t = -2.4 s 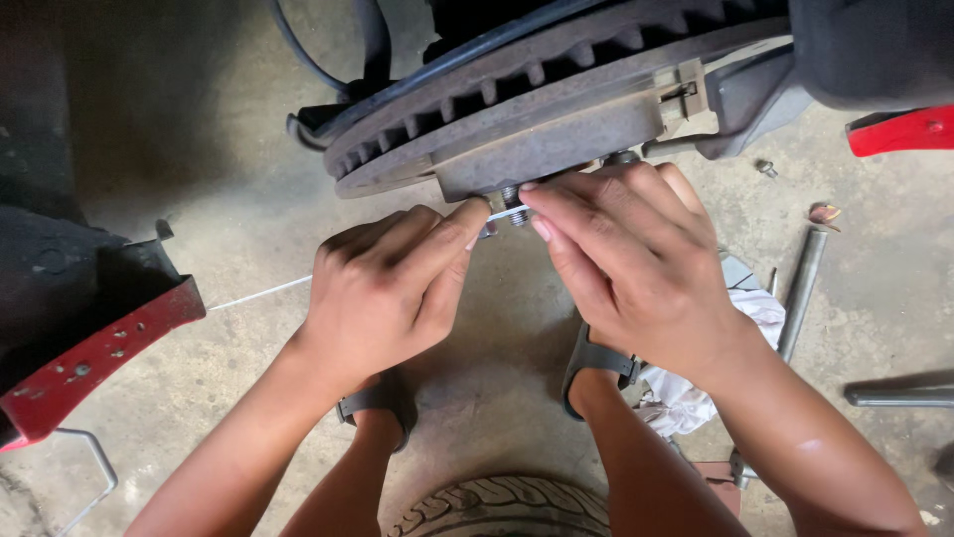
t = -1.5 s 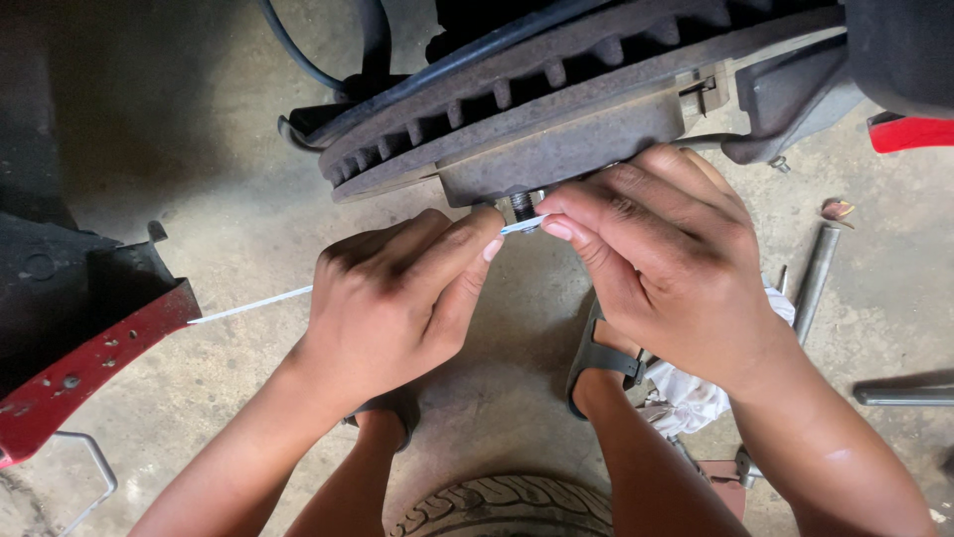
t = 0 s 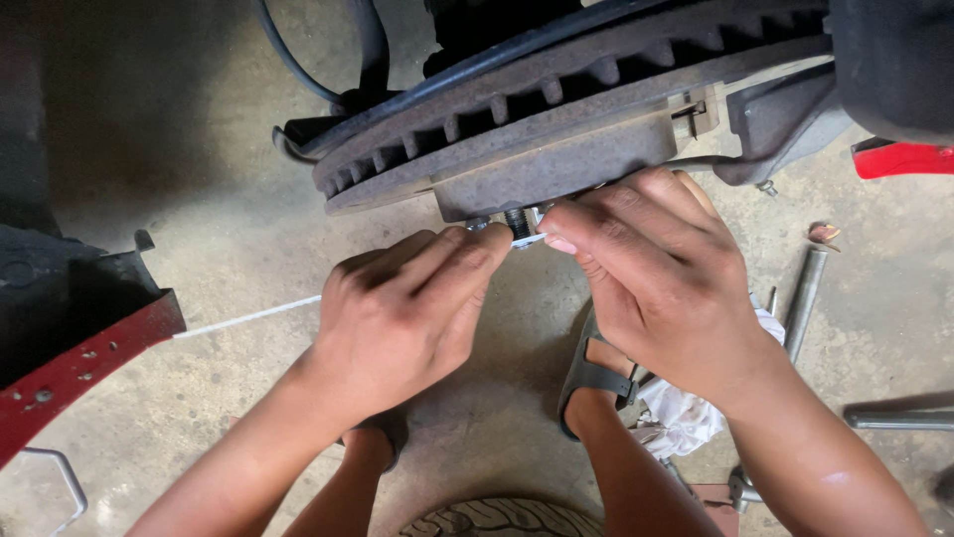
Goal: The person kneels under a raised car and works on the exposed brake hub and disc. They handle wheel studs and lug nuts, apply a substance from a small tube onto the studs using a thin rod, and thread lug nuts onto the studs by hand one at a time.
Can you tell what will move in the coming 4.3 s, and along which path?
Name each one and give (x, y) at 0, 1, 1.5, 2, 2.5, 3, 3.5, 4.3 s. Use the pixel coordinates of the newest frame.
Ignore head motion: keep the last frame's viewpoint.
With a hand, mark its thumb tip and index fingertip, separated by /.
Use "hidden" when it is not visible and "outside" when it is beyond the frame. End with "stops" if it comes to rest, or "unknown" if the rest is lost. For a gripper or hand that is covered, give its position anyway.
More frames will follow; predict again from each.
thin metal hacksaw blade: (365, 285) (351, 296) (338, 289) (330, 287) (340, 291) (360, 297) (370, 302) (362, 297)
left hand: (468, 275)/(496, 231) (460, 280)/(487, 239) (451, 275)/(477, 234) (443, 272)/(465, 233) (451, 273)/(470, 235) (461, 282)/(484, 248) (475, 280)/(489, 252) (473, 278)/(487, 252)
right hand: (573, 238)/(553, 221) (555, 244)/(538, 228) (559, 237)/(535, 221) (536, 232)/(513, 216) (546, 228)/(523, 210) (566, 236)/(541, 219) (577, 239)/(558, 222) (573, 230)/(553, 212)

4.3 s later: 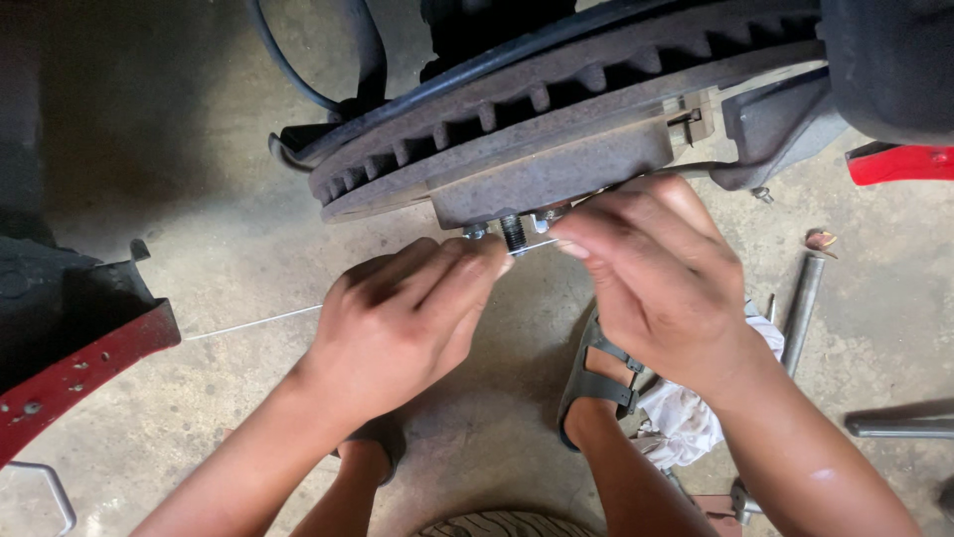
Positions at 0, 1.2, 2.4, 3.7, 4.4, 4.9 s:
thin metal hacksaw blade: (373, 292) (366, 301) (346, 308) (279, 297) (208, 296) (206, 293)
left hand: (477, 275)/(491, 249) (456, 282)/(470, 256) (407, 290)/(408, 273) (399, 275)/(413, 237) (360, 283)/(396, 226) (393, 242)/(415, 199)
right hand: (572, 228)/(553, 210) (560, 255)/(541, 238) (617, 270)/(624, 254) (516, 253)/(491, 221) (508, 226)/(487, 209) (530, 222)/(500, 203)

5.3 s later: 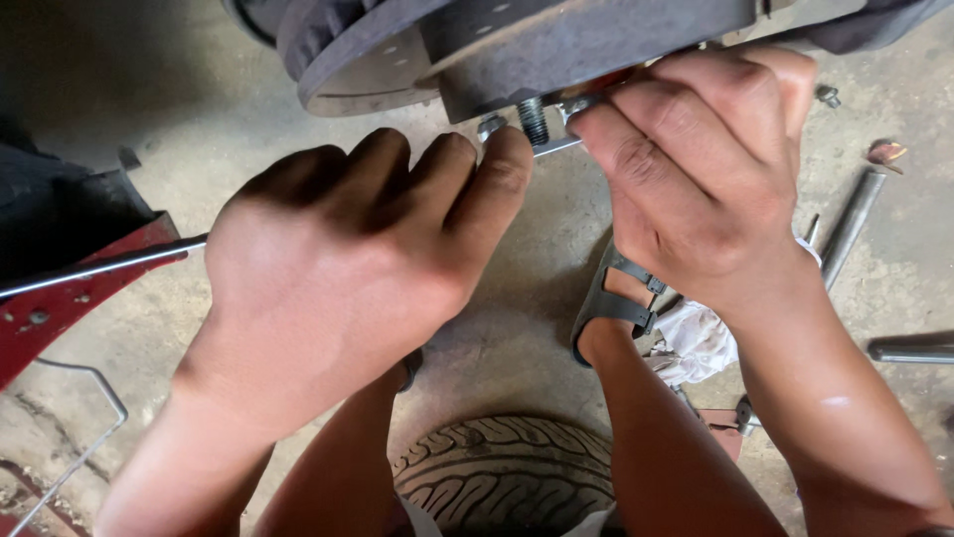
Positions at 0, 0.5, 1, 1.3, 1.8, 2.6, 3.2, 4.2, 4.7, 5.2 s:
thin metal hacksaw blade: (276, 224) (321, 198) (342, 196) (343, 186) (323, 187) (349, 172) (360, 164) (377, 164) (385, 163) (401, 147)
left hand: (452, 207)/(491, 131) (492, 160)/(549, 95) (496, 164)/(535, 98) (482, 166)/(523, 104) (473, 179)/(519, 103) (508, 139)/(548, 86) (529, 149)/(585, 64) (522, 119)/(544, 92) (454, 133)/(453, 117) (475, 124)/(471, 104)
right hand: (628, 151)/(601, 121) (639, 132)/(618, 105) (662, 126)/(637, 94) (659, 126)/(635, 95) (658, 132)/(635, 97) (656, 109)/(637, 81) (679, 105)/(665, 71) (703, 134)/(709, 98) (559, 202)/(595, 114) (547, 239)/(580, 222)

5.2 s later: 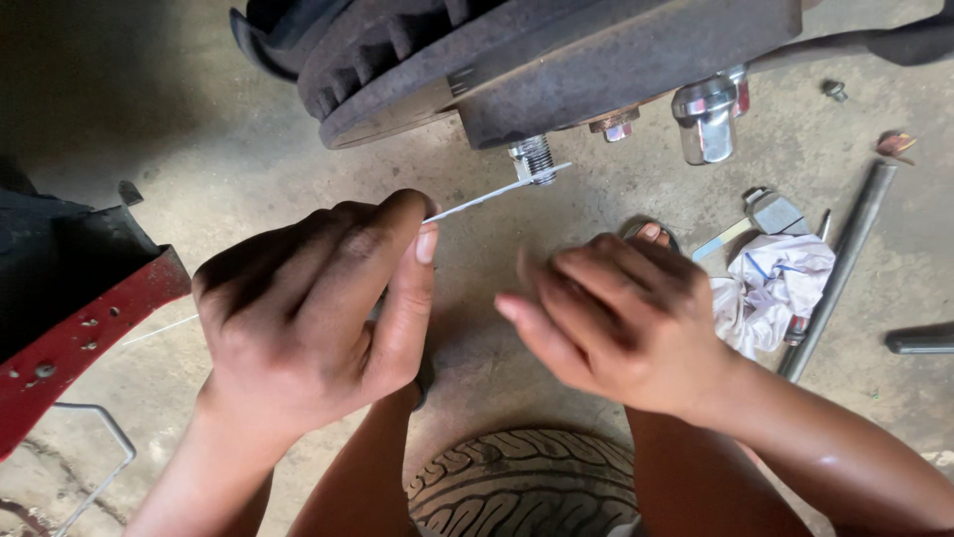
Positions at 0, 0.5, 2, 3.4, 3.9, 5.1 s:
thin metal hacksaw blade: (343, 255) (367, 228) (294, 246) (288, 232) (258, 421) (342, 231)
left hand: (422, 223)/(416, 203) (456, 217)/(462, 185) (448, 208)/(485, 170) (351, 113)/(255, 89) (404, 327)/(268, 282) (481, 202)/(504, 167)
right hand: (517, 308)/(549, 288) (632, 203)/(627, 160) (581, 182)/(572, 148) (678, 149)/(773, 137) (664, 203)/(693, 220) (627, 157)/(629, 134)

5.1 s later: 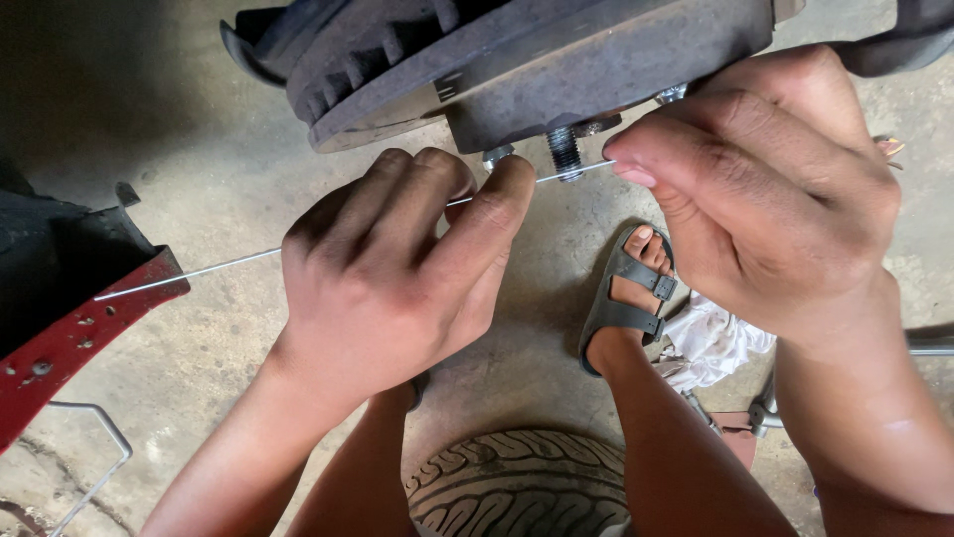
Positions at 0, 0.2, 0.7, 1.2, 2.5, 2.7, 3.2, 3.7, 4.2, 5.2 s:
thin metal hacksaw blade: (358, 231) (360, 231) (360, 239) (371, 240) (361, 244) (364, 245) (365, 247) (374, 252) (383, 240) (359, 260)
left hand: (488, 205)/(510, 172) (495, 204)/(513, 172) (505, 196)/(546, 156) (501, 202)/(546, 158) (485, 205)/(533, 160) (479, 211)/(530, 163) (479, 207)/(525, 168) (484, 218)/(529, 177) (484, 209)/(544, 162) (486, 222)/(527, 180)
right hand: (626, 163)/(627, 141) (624, 163)/(626, 142) (673, 154)/(642, 143) (675, 161)/(647, 150) (660, 145)/(641, 146) (659, 150)/(638, 148) (679, 166)/(637, 148) (689, 160)/(647, 150) (695, 171)/(646, 149) (692, 165)/(652, 159)

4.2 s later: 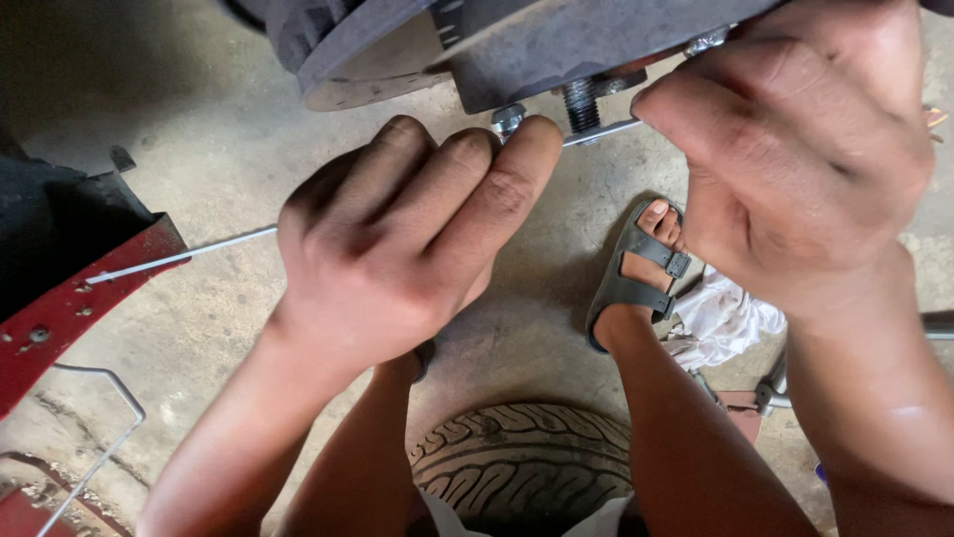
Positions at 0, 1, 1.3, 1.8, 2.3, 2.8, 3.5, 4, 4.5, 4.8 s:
thin metal hacksaw blade: (365, 203) (339, 223) (346, 229) (387, 211) (368, 220) (353, 222) (387, 219) (402, 209) (446, 202) (474, 177)
left hand: (474, 170)/(539, 116) (476, 184)/(520, 137) (459, 204)/(517, 139) (480, 187)/(544, 128) (491, 181)/(548, 126) (485, 193)/(538, 136) (485, 178)/(554, 136) (465, 193)/(527, 146) (500, 183)/(536, 147) (514, 173)/(539, 135)
right hand: (707, 132)/(654, 105) (704, 125)/(660, 116) (694, 127)/(649, 124) (712, 117)/(673, 103) (696, 108)/(661, 109) (720, 123)/(679, 114) (705, 143)/(676, 125) (689, 150)/(664, 127) (677, 156)/(656, 128) (650, 166)/(631, 132)

